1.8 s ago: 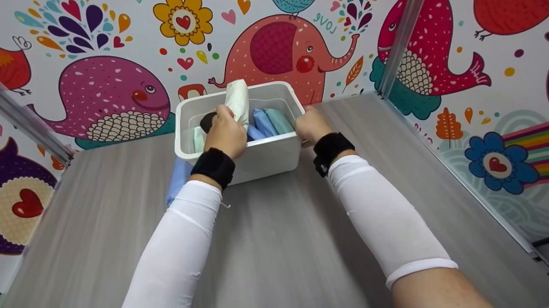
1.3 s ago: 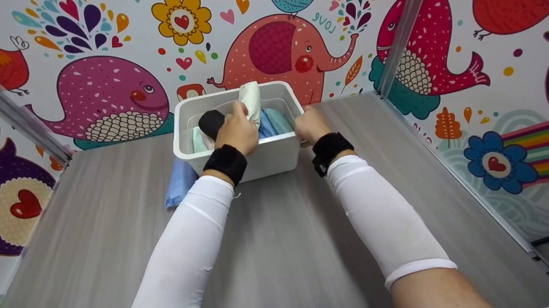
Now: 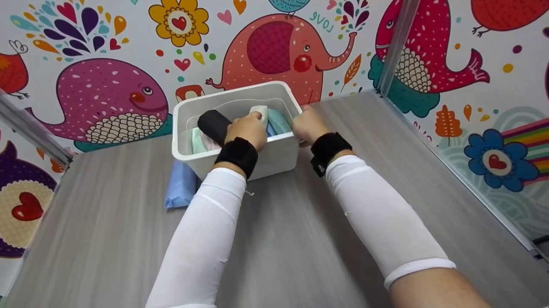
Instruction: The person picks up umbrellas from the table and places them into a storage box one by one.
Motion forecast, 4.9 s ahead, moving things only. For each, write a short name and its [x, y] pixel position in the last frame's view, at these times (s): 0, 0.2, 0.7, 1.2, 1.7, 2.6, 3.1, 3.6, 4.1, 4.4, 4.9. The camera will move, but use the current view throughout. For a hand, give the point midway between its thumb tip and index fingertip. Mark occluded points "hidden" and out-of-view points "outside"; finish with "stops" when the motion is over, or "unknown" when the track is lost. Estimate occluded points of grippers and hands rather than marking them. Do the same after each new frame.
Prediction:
left hand: [261, 126] [261, 126] [270, 127] [271, 131] [270, 130] [174, 151] [184, 173] [186, 186] [190, 186] [191, 186] [193, 190]

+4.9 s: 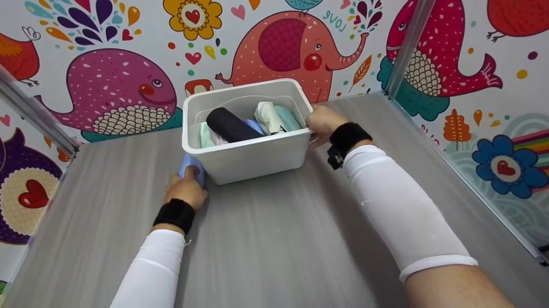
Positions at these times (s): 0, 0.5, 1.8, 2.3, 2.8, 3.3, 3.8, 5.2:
light blue folded umbrella: [194, 171] [190, 171] [160, 129] [196, 107] [226, 104] [239, 105] [251, 107] [261, 115]
left hand: [200, 184] [196, 185] [161, 143] [200, 121] [228, 117] [240, 118] [254, 118] [268, 128]

